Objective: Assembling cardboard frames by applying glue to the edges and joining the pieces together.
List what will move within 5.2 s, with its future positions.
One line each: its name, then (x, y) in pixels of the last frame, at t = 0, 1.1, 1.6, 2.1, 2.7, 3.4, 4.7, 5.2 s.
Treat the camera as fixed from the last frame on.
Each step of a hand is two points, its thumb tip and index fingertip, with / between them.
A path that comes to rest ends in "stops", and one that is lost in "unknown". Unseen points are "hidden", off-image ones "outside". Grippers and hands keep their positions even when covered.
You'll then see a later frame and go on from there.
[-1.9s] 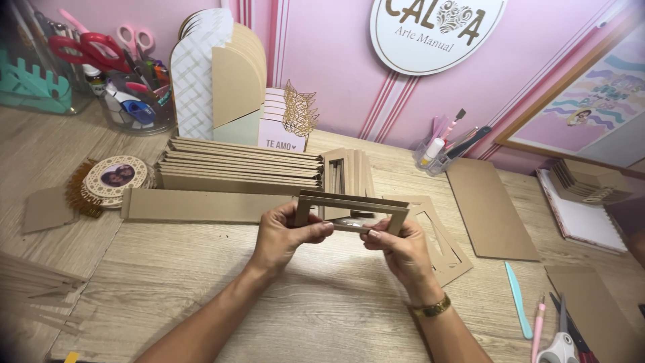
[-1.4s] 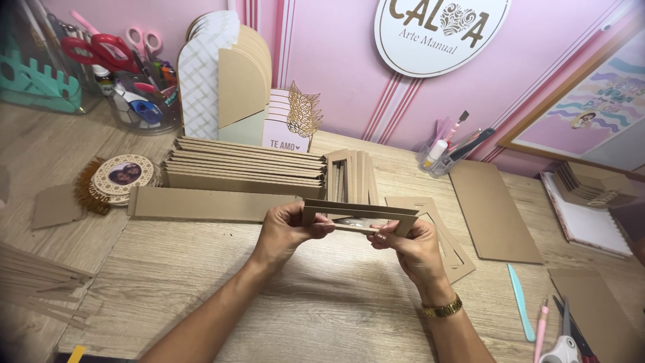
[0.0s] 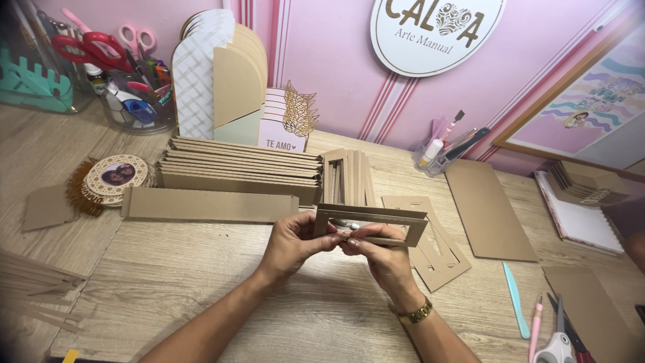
brown cardboard window frame: (370, 225) (360, 217) (359, 217) (360, 218) (367, 220) (366, 224) (363, 215) (370, 226)
left hand: (345, 239)/(338, 226) (333, 230)/(325, 218) (334, 230)/(325, 219) (333, 232)/(325, 220) (337, 237)/(329, 222) (340, 242)/(332, 228) (336, 239)/(329, 225) (343, 245)/(336, 232)
right hand: (352, 242)/(358, 235) (374, 234)/(383, 228) (373, 234)/(383, 228) (372, 235)/(381, 229) (372, 234)/(377, 224) (363, 240)/(371, 232) (381, 233)/(388, 224) (351, 242)/(355, 234)

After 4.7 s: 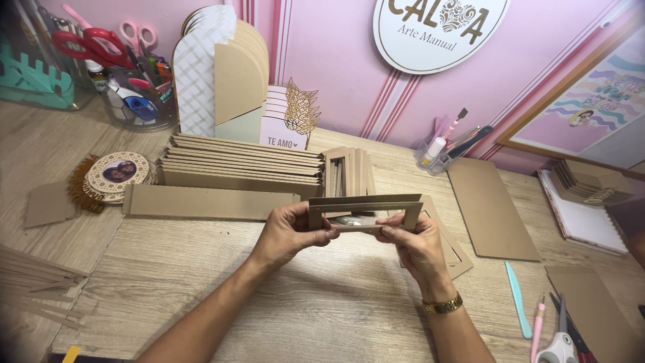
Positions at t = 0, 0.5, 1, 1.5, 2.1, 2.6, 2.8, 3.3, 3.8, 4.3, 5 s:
brown cardboard window frame: (365, 214) (372, 224) (364, 216) (364, 215) (359, 193) (340, 208) (341, 210) (346, 220) (338, 218) (373, 191) (350, 197)
left hand: (337, 237)/(330, 224) (345, 243)/(338, 230) (338, 236)/(330, 224) (333, 231)/(327, 218) (341, 234)/(329, 211) (350, 246)/(345, 233) (350, 247)/(333, 221) (366, 281)/(359, 244) (366, 281)/(359, 250) (338, 231)/(350, 224) (349, 249)/(330, 196)
right hand: (383, 231)/(390, 223) (353, 240)/(357, 232) (377, 236)/(383, 228) (386, 232)/(392, 226) (376, 225)/(384, 220) (357, 237)/(360, 222) (359, 241)/(362, 226) (369, 240)/(373, 227) (367, 242)/(369, 232) (375, 229)/(399, 207) (359, 238)/(372, 209)

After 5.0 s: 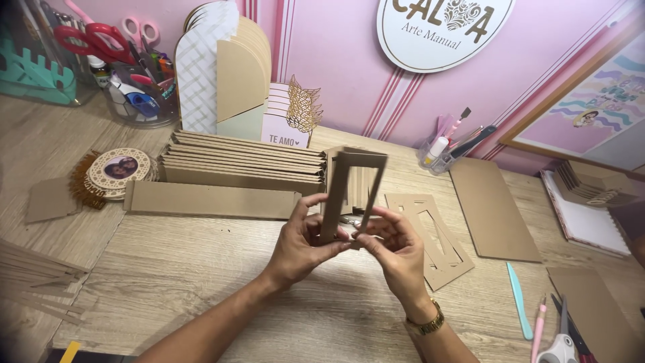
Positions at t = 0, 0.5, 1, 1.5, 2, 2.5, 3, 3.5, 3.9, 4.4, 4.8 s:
brown cardboard window frame: (352, 197) (353, 191) (348, 197) (334, 201) (304, 249) (292, 251) (285, 238) (284, 224) (285, 223) (287, 237) (290, 245)
small silver and white tool: (356, 222) (356, 222) (356, 222) (356, 222) (356, 222) (365, 224) (362, 218) (351, 232) (349, 233) (361, 231) (354, 235)
left hand: (350, 249)/(331, 196) (356, 257)/(335, 202) (353, 256)/(332, 204) (320, 231)/(327, 191) (347, 256)/(347, 241) (343, 238)/(350, 218) (335, 222)/(343, 202) (331, 220)/(338, 204) (332, 220)/(339, 203) (336, 233)/(345, 215) (338, 238)/(347, 220)
right hand: (360, 238)/(373, 209) (356, 234)/(354, 215) (357, 243)/(358, 223) (371, 232)/(367, 214) (353, 248)/(351, 236) (372, 227)/(371, 217) (370, 230)/(360, 222) (357, 232)/(346, 236) (353, 234)/(345, 253) (364, 235)/(357, 259) (355, 238)/(357, 265)

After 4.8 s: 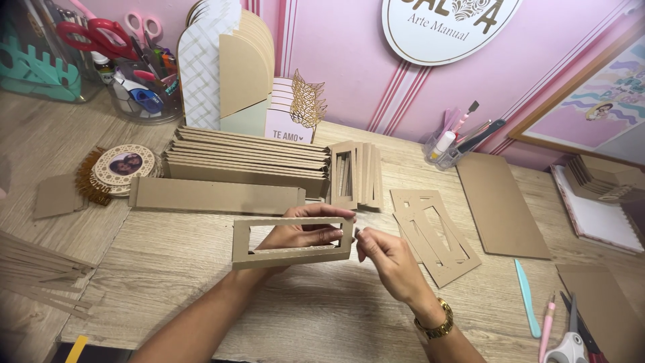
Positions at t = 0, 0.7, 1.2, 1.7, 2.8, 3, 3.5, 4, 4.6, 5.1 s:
brown cardboard window frame: (293, 242) (299, 250) (301, 248) (301, 249) (304, 252) (302, 257) (307, 256) (305, 237) (298, 252) (295, 257)
left hand: (342, 236)/(351, 217) (346, 244)/(357, 225) (346, 248)/(359, 224) (347, 248)/(362, 220) (346, 253)/(361, 226) (345, 253)/(360, 227) (348, 250)/(364, 223) (346, 246)/(361, 221) (344, 241)/(364, 224) (342, 239)/(360, 231)
right hand: (360, 236)/(362, 263) (352, 239)/(360, 269) (354, 238)/(367, 265) (356, 237)/(364, 264) (357, 242)/(357, 271) (356, 243)/(350, 272) (357, 242)/(359, 269) (356, 240)/(351, 267) (349, 249)/(351, 277) (350, 247)/(361, 275)

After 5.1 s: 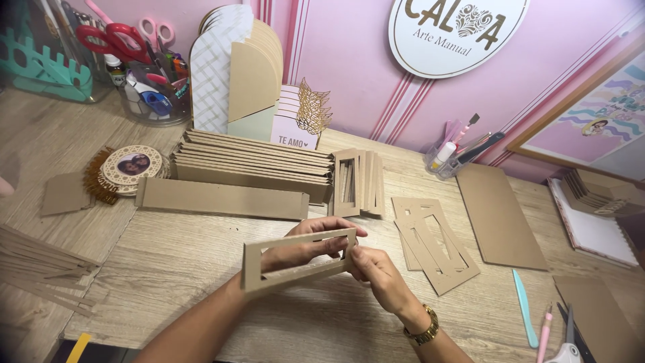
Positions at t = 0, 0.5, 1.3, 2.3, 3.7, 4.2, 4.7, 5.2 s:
brown cardboard window frame: (299, 259) (302, 263) (305, 252) (310, 258) (305, 258) (309, 266) stops
left hand: (346, 242)/(363, 235) (350, 240)/(363, 228) (351, 244)/(365, 221) (351, 252)/(368, 220) (351, 249)/(367, 220) (352, 252)/(365, 225) (349, 245)/(362, 223) (350, 252)/(364, 229)

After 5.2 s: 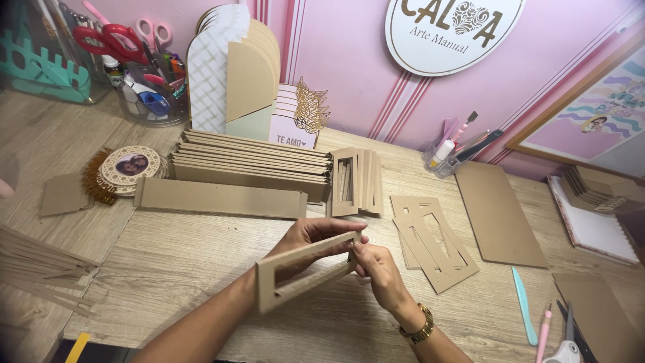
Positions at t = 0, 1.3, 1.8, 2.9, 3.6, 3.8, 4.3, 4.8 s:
brown cardboard window frame: (307, 269) (300, 264) (299, 265) (307, 288) (340, 200) (316, 199) (320, 207) (315, 214)
small silver and white tool: hidden hidden hidden hidden (424, 206) (400, 217) hidden hidden
left hand: (348, 250)/(362, 227) (348, 240)/(358, 223) (346, 241)/(360, 225) (347, 248)/(359, 231) (328, 229)/(328, 218) (332, 217)/(327, 209) (343, 230)/(334, 224) (344, 237)/(351, 223)
right hand: (357, 247)/(363, 277) (350, 250)/(356, 275) (350, 251)/(364, 277) (356, 250)/(361, 278) (426, 211)/(405, 224) (400, 225)/(386, 239) (370, 240)/(374, 248) (360, 237)/(353, 237)

